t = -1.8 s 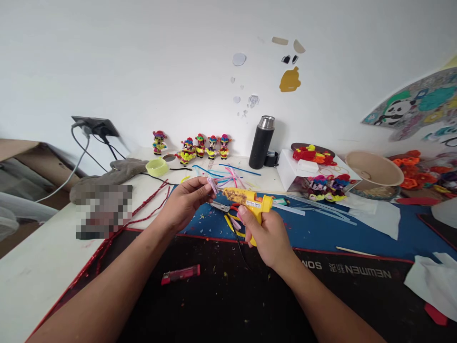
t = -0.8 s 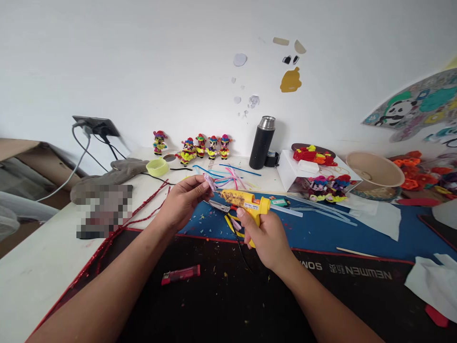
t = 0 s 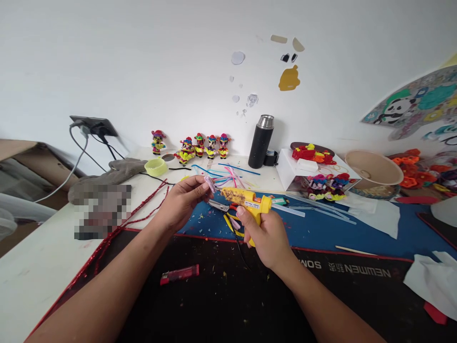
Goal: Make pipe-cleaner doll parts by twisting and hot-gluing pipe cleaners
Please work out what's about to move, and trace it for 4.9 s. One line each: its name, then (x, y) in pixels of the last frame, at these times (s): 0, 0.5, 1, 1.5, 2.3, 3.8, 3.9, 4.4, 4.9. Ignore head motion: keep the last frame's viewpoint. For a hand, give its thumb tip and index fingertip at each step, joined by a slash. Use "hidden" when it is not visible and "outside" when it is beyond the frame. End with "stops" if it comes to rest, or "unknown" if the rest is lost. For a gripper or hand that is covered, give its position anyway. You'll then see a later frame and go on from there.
yellow hot glue gun: (248, 204) (248, 204) (246, 204) (248, 204) (245, 205) (216, 245) (213, 245) (206, 257) (199, 267)
right hand: (236, 205)/(245, 235) (236, 206)/(245, 234) (236, 207)/(244, 233) (236, 207)/(243, 231) (235, 208)/(243, 233) (209, 255)/(223, 246) (209, 256)/(222, 247) (206, 271)/(218, 258) (225, 228)/(223, 229)

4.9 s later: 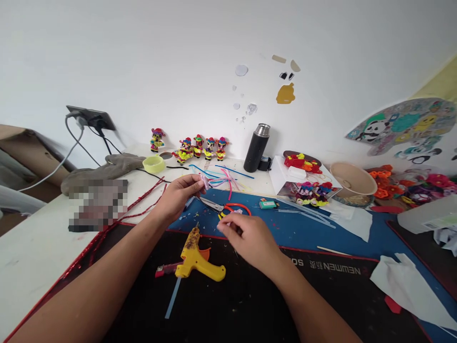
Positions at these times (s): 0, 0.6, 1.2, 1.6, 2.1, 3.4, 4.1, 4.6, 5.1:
pale pink pipe-cleaner piece: (205, 181) (207, 183) (210, 187) (212, 188) (213, 191) (227, 205) stops
pale pink pipe-cleaner piece: (236, 214) (235, 214) (234, 214) (233, 214) (234, 212) (233, 205) (232, 207) stops
left hand: (208, 182)/(206, 187) (209, 184)/(207, 189) (213, 186)/(209, 192) (214, 189)/(211, 194) (216, 191)/(213, 196) (231, 206)/(228, 207) (234, 209)/(229, 209) (233, 209)/(232, 205) (233, 210)/(232, 205)
right hand: (220, 225)/(218, 227) (238, 215)/(239, 216) (236, 218)/(237, 218) (238, 217)/(237, 218) (237, 217)/(235, 216) (233, 204)/(234, 208) (231, 206)/(234, 212) (232, 207)/(234, 213) (232, 206)/(229, 210)

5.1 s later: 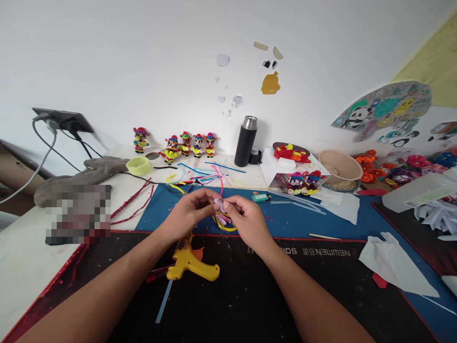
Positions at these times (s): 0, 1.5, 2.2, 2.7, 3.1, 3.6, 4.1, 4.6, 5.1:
left hand: (223, 207)/(222, 202) (218, 205)/(216, 207) (219, 209)/(218, 210) (219, 208)/(216, 212) (218, 207)/(217, 209) (216, 205)/(215, 207) (213, 204)/(216, 207) (218, 206)/(217, 201) (217, 206)/(214, 208)

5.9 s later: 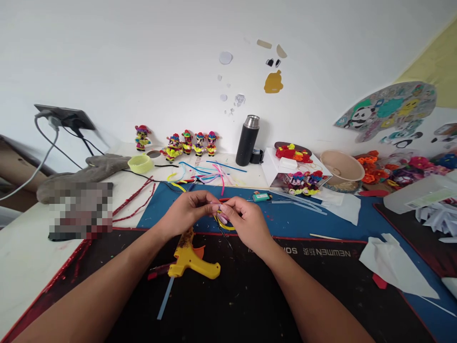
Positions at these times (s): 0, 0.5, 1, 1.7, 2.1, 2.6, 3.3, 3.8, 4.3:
left hand: (222, 206)/(219, 209) (219, 203)/(215, 209) (215, 195)/(219, 203) (216, 197)/(218, 202) (219, 201)/(220, 202) (219, 201)/(219, 199) (218, 201)/(219, 197) (219, 201)/(218, 195) (220, 202)/(216, 204)

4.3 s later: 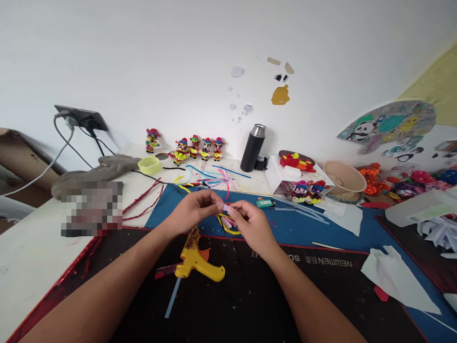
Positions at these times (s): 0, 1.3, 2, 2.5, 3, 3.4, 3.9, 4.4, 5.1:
left hand: (227, 206)/(222, 208) (228, 211)/(226, 208) (225, 208)/(220, 211) (226, 207)/(220, 211) (228, 216)/(228, 203) (229, 212)/(226, 210) (230, 211)/(224, 212) (227, 207)/(225, 208) (228, 206)/(224, 210)

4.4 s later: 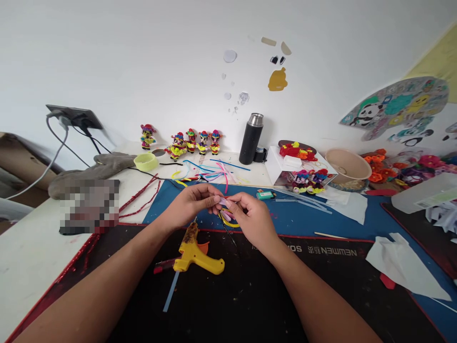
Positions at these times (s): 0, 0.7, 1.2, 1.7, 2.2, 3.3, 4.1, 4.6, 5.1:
pale pink pipe-cleaner piece: (222, 201) (222, 203) (220, 202) (222, 201) (221, 198) (210, 187) (221, 201) (222, 201) (221, 196)
pale pink pipe-cleaner piece: (224, 203) (224, 203) (223, 203) (224, 203) (224, 200) (213, 187) (223, 202) (224, 202) (223, 197)
left hand: (224, 199)/(223, 200) (225, 198)/(221, 203) (223, 196)/(216, 201) (223, 200)/(222, 198) (222, 196)/(222, 196) (210, 185)/(208, 185) (220, 196)/(218, 199) (221, 198)/(218, 199) (220, 192)/(217, 197)

